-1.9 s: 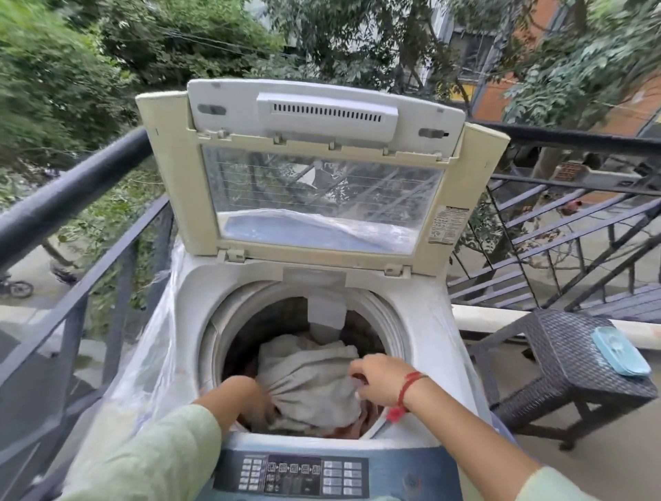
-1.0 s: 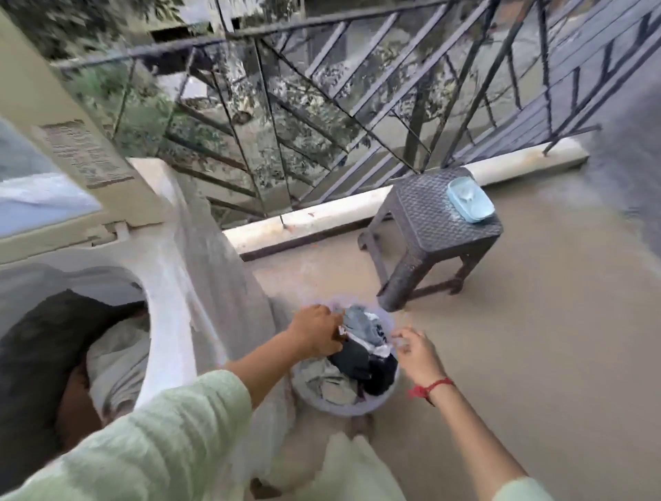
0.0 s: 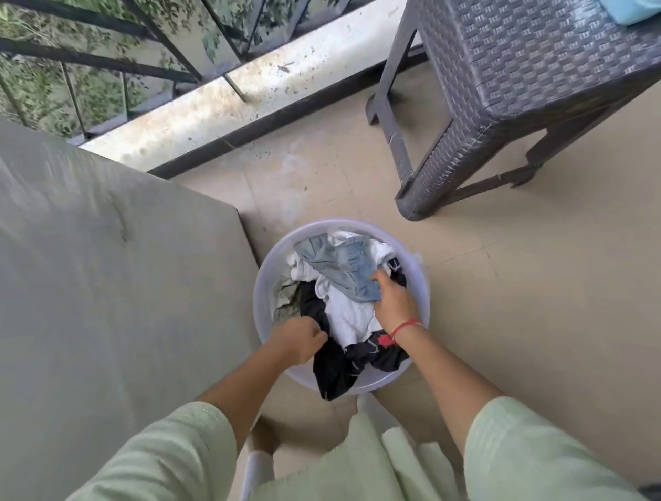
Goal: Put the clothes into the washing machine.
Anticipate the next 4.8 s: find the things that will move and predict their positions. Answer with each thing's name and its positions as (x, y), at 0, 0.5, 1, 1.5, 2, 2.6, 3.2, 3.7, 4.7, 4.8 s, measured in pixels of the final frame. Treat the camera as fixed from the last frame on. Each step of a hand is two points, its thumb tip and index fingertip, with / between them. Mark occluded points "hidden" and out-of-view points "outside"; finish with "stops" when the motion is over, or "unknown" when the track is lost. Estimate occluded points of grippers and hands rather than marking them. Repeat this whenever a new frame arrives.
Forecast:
white towel: (346, 310) (340, 297) (313, 306) hidden hidden hidden outside outside outside outside
blue jeans: (341, 263) (365, 251) (329, 219) stops
left hand: (318, 325)/(311, 335) (331, 318)/(324, 290) (266, 320)/(268, 336) unknown
right hand: (384, 301)/(370, 278) (413, 281)/(408, 251) (342, 331)/(346, 304) (254, 406)/(370, 311) unknown

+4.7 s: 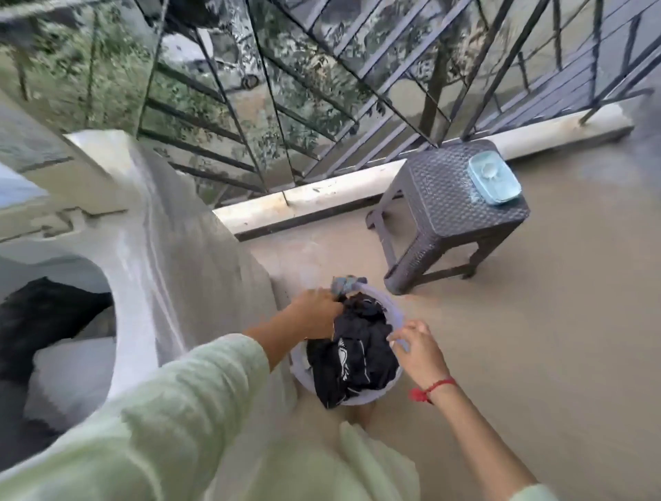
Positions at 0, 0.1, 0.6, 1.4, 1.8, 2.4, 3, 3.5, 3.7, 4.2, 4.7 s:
black printed T-shirt: (341, 364) (341, 364) (349, 364) (374, 329) (338, 353) (257, 387) (76, 361) hidden hidden outside outside
black trousers: (370, 331) (370, 331) (372, 334) (406, 332) (414, 357) (420, 317) (357, 347) stops
left hand: (333, 323)/(337, 309) (331, 326)/(331, 318) (351, 345)/(362, 324) (360, 302)/(371, 294) (338, 272)/(341, 268) (269, 212)/(265, 217) unknown
right hand: (394, 349)/(388, 343) (385, 349)/(382, 343) (385, 365)/(379, 350) (430, 348)/(421, 323) (467, 344)/(465, 323) (491, 291)/(490, 279) (244, 332)/(280, 269) outside outside outside outside

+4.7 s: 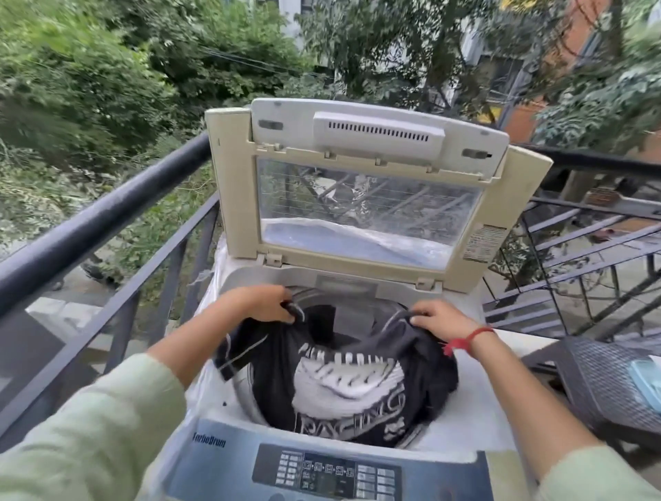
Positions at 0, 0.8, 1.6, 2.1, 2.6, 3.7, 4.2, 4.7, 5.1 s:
black trousers: (531, 488) (531, 488) (528, 475) (490, 488) (570, 488) (430, 241) (379, 375) (329, 380) (329, 380)
left hand: (291, 314)/(286, 302) (479, 338)/(483, 312) (513, 465)/(501, 441) (502, 453)/(495, 445) (549, 428)/(549, 436) (315, 81)/(310, 76) (314, 311)/(309, 306) (321, 244)/(318, 243) (416, 338)/(414, 329)
right hand: (411, 321)/(403, 320) (573, 363)/(572, 346) outside/(581, 495) (545, 484)/(543, 473) outside (618, 129)/(647, 87) (458, 363)/(469, 318) (344, 371)/(333, 332) (507, 371)/(500, 356)

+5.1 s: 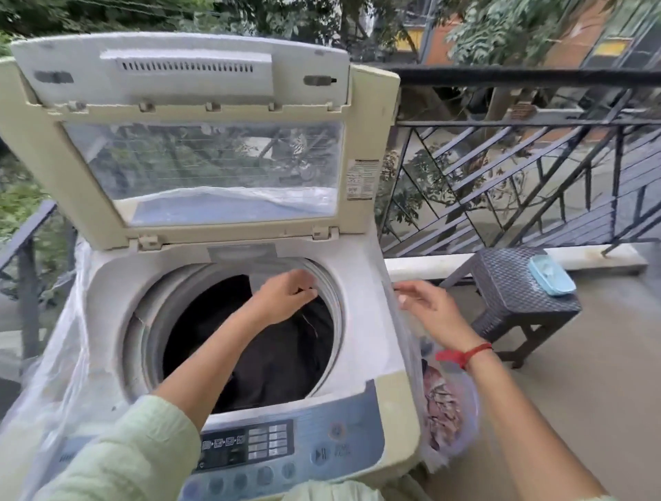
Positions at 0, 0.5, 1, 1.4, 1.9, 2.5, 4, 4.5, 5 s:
beige cloth: hidden (404, 425) (404, 425) (425, 412) (423, 403) (409, 388) (461, 332) (466, 208) (267, 306)
left hand: (314, 291)/(314, 282) (488, 361)/(480, 356) (416, 417)/(411, 407) (403, 413)/(393, 399) (422, 391)/(411, 355) (403, 359)/(399, 356) (486, 297)/(473, 304) (450, 148)/(433, 177) (191, 218)/(178, 243)
right hand: (399, 302)/(391, 290) (507, 399)/(500, 395) (446, 428)/(445, 407) (465, 396)/(463, 390) (470, 399)/(466, 389) (428, 439)/(435, 425) (474, 361)/(492, 350) (557, 251)/(563, 249) (375, 238)/(372, 235)

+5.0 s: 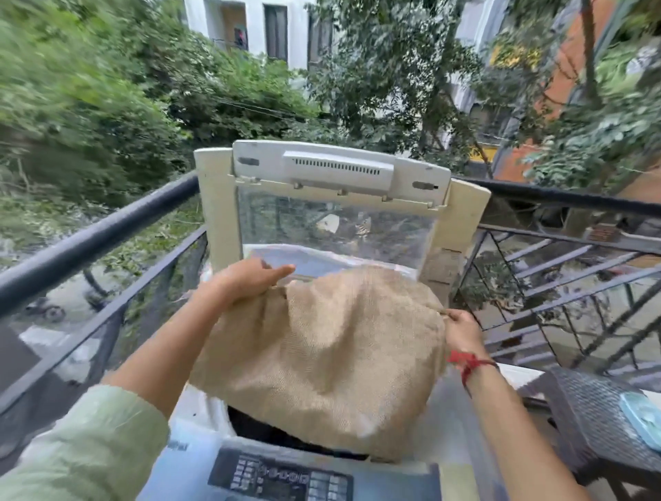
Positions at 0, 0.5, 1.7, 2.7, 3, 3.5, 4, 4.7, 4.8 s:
beige cloth: (330, 356) (296, 406) (299, 430) (302, 415) stops
blue jeans: (502, 459) (502, 459) (502, 459) (502, 459) (502, 459) (502, 459) (502, 459) outside outside
left hand: (294, 268)/(276, 285) (292, 380)/(304, 336) (283, 445)/(288, 382) (315, 366)/(310, 348) (417, 356)/(415, 331) (550, 462)/(537, 431) outside outside outside
right hand: (438, 316)/(435, 313) (333, 394)/(319, 362) (309, 455)/(317, 394) (317, 367)/(318, 353) (427, 386)/(427, 365) outside outside outside outside

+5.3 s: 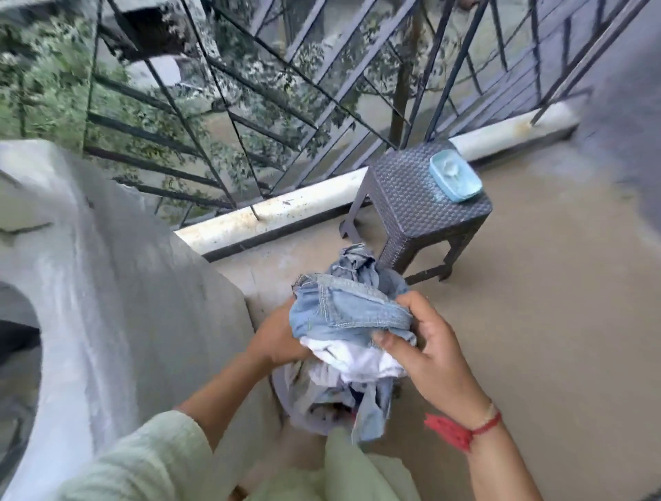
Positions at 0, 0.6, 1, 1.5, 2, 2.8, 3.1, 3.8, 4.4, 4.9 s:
blue jeans: (351, 305) (66, 210) hidden outside outside outside hidden hidden hidden hidden
white long garment: (341, 367) (139, 372) outside outside outside outside outside hidden outside outside
left hand: (324, 330)/(323, 314) outside unknown
right hand: (372, 331)/(382, 320) (249, 351)/(227, 254) unknown

